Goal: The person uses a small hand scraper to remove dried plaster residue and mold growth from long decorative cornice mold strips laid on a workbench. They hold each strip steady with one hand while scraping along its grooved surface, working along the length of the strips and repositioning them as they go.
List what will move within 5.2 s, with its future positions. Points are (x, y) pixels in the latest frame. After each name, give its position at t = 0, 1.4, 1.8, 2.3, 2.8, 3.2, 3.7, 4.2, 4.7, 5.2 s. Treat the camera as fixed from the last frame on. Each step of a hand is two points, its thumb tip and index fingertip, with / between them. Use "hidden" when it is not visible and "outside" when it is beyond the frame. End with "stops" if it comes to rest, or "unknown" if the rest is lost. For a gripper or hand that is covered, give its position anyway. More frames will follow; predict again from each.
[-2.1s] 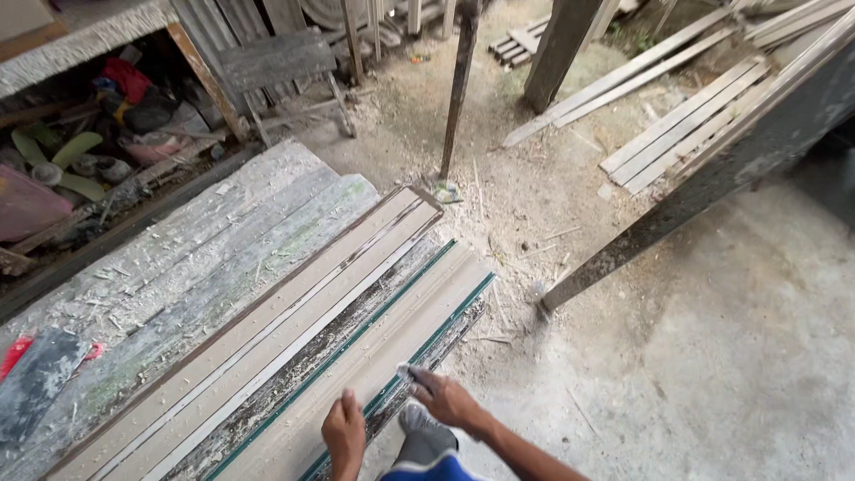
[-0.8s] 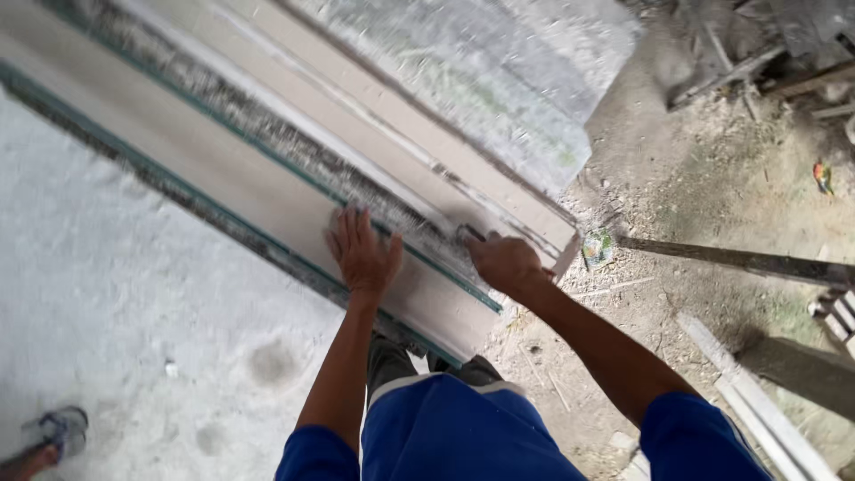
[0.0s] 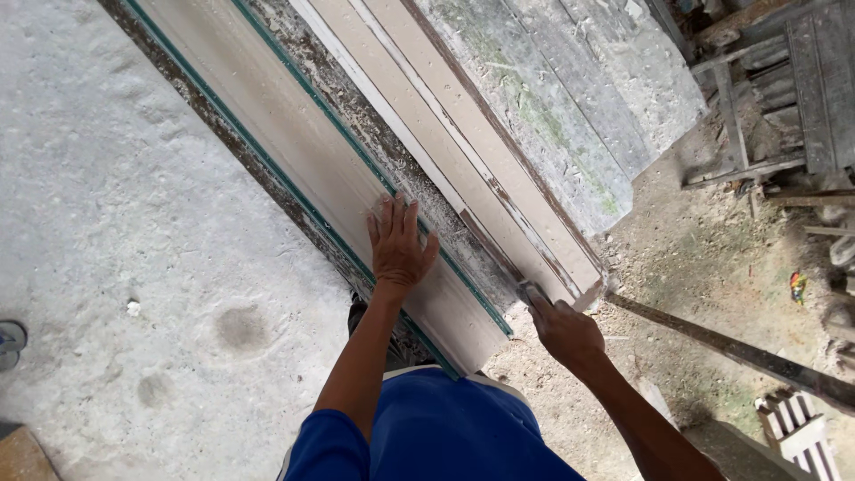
small metal scraper with red-orange handle: (532, 295) (433, 157) (449, 188) (444, 182) (427, 163) (364, 75) (346, 53) (442, 178) (551, 336) (527, 255)
left hand: (431, 231)/(412, 202) (351, 131)/(310, 98) (350, 131)/(313, 101) (351, 142)/(318, 111) (351, 147)/(319, 115) (350, 149)/(321, 118) (349, 143)/(320, 114) (347, 139)/(316, 112) (418, 161)/(391, 109) (446, 183)/(417, 112)
right hand: (525, 301)/(516, 267) (432, 179)/(440, 169) (445, 201)/(432, 168) (431, 188)/(428, 160) (417, 172)/(416, 142) (371, 101)/(367, 82) (359, 83)/(349, 67) (437, 200)/(440, 171) (546, 355)/(537, 329) (533, 280)/(526, 255)

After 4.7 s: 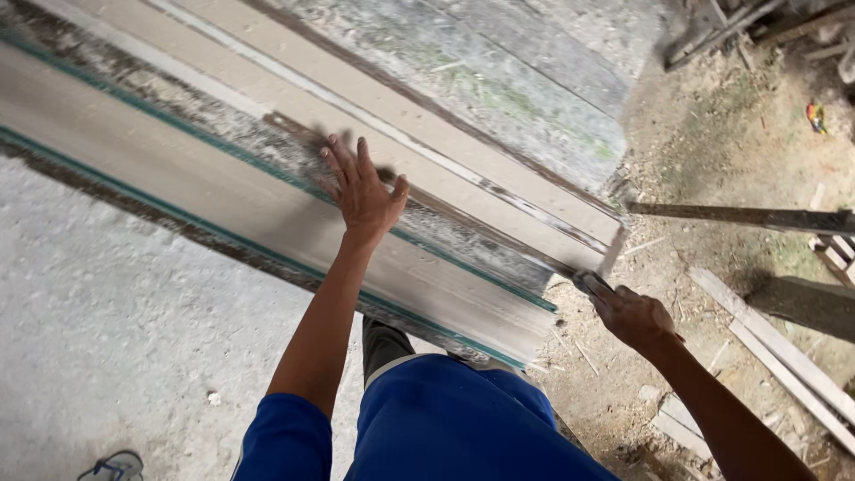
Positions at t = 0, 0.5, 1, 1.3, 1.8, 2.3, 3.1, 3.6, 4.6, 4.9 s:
small metal scraper with red-orange handle: (592, 283) (540, 218) (508, 210) (600, 248) (544, 227) (518, 212) (467, 168) (407, 148) (341, 107) (432, 156)
left hand: (403, 177)/(357, 139) (438, 185)/(382, 129) (431, 188)/(375, 132) (433, 193)/(379, 139) (378, 162)/(321, 102) (364, 157)/(296, 90) (361, 148)/(293, 78) (358, 150)/(291, 79) (356, 147)/(292, 84) (261, 92)/(179, 38)
right hand: (594, 302)/(576, 281) (555, 241)/(539, 219) (535, 230)/(510, 218) (598, 255)/(568, 232) (548, 241)/(523, 217) (517, 222)/(495, 196) (477, 191)/(465, 168) (428, 168)/(411, 152) (364, 134)/(355, 120) (418, 169)/(402, 144)

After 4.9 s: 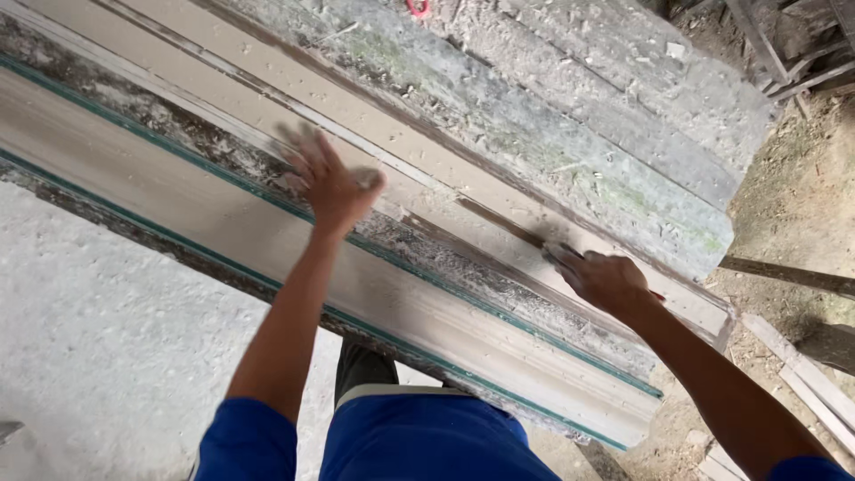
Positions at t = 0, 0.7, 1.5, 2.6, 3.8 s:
small metal scraper with red-orange handle: (561, 253) (448, 181) (439, 183) (280, 94) (225, 63)
left hand: (388, 181)/(320, 135) (385, 186)/(309, 134) (337, 157)/(254, 107) (240, 105)/(149, 39) (229, 100)/(151, 41)
right hand: (547, 264)/(527, 237) (457, 200)/(452, 182) (440, 198)/(427, 169) (306, 122)/(293, 103) (249, 87)/(238, 66)

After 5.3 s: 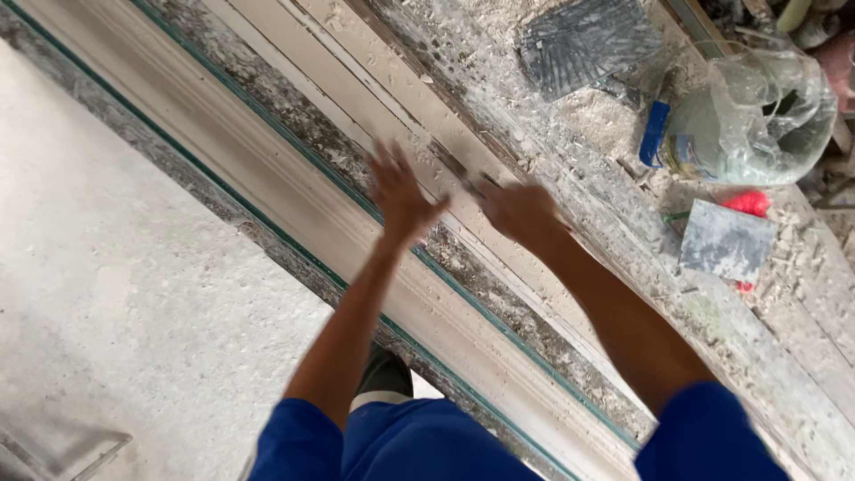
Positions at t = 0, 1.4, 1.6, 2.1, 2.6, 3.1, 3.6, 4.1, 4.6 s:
small metal scraper with red-orange handle: (480, 186) (425, 131) (379, 75) (424, 135) (384, 99) (374, 67) (296, 12) (334, 52) outside
left hand: (452, 193)/(387, 142) (419, 169)/(345, 115) (417, 176)/(357, 124) (283, 44)/outside (280, 40)/outside (295, 59)/outside outside outside outside
right hand: (489, 203)/(467, 182) (425, 147)/(429, 126) (384, 90)/(389, 69) (421, 151)/(423, 129) (407, 110)/(374, 92) (369, 80)/(376, 67) (297, 31)/(303, 13) (324, 64)/(317, 37) outside

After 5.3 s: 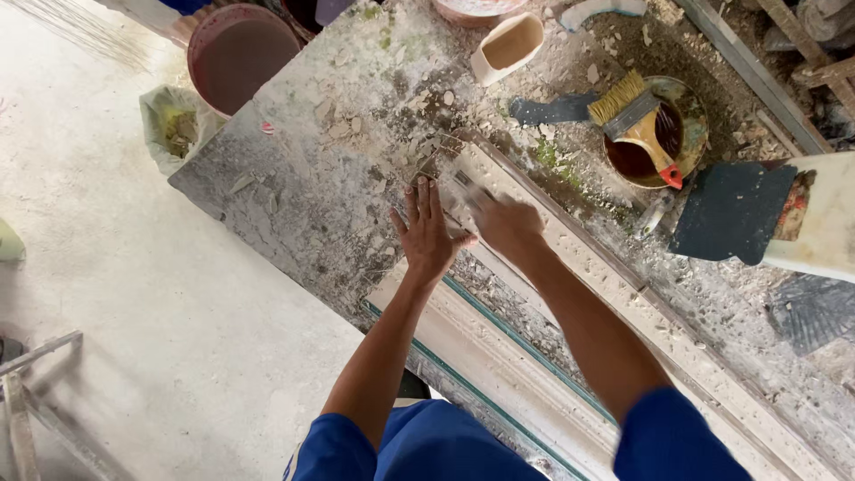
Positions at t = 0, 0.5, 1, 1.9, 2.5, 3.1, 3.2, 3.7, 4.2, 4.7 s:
small metal scraper with red-orange handle: (474, 195) (457, 180) (658, 395) outside outside outside outside outside outside outside
left hand: (478, 242)/(429, 183) (475, 242)/(427, 189) (437, 247)/(437, 228) outside outside outside outside outside outside outside
right hand: (473, 208)/(472, 193) (460, 198)/(462, 181) (646, 392)/(649, 380) outside outside outside outside outside outside outside

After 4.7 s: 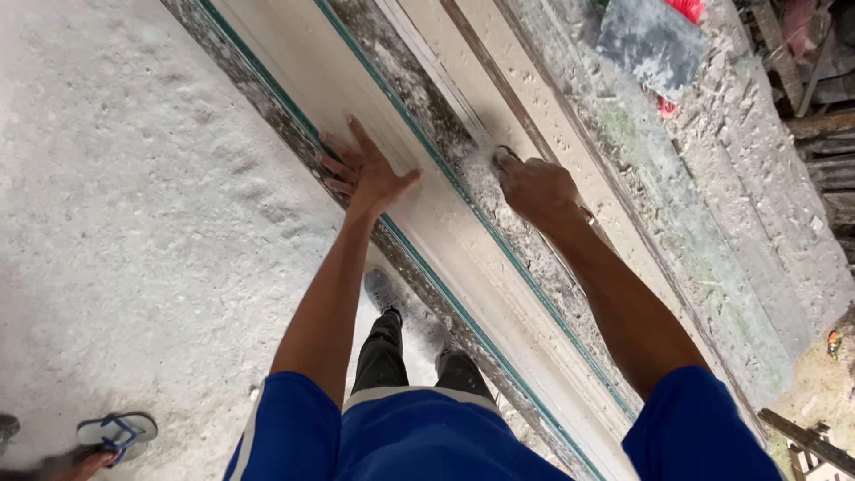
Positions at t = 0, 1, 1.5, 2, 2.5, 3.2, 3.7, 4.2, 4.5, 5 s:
small metal scraper with red-orange handle: (505, 159) (495, 150) (508, 161) (487, 132) outside outside outside outside outside outside
left hand: (421, 172)/(345, 120) (434, 189)/(365, 140) (329, 38)/outside (333, 57)/outside (326, 54)/outside outside outside outside outside outside
right hand: (515, 187)/(514, 168) (490, 160)/(489, 145) (493, 166)/(503, 152) (476, 142)/(477, 116) (386, 9)/outside outside outside outside outside outside

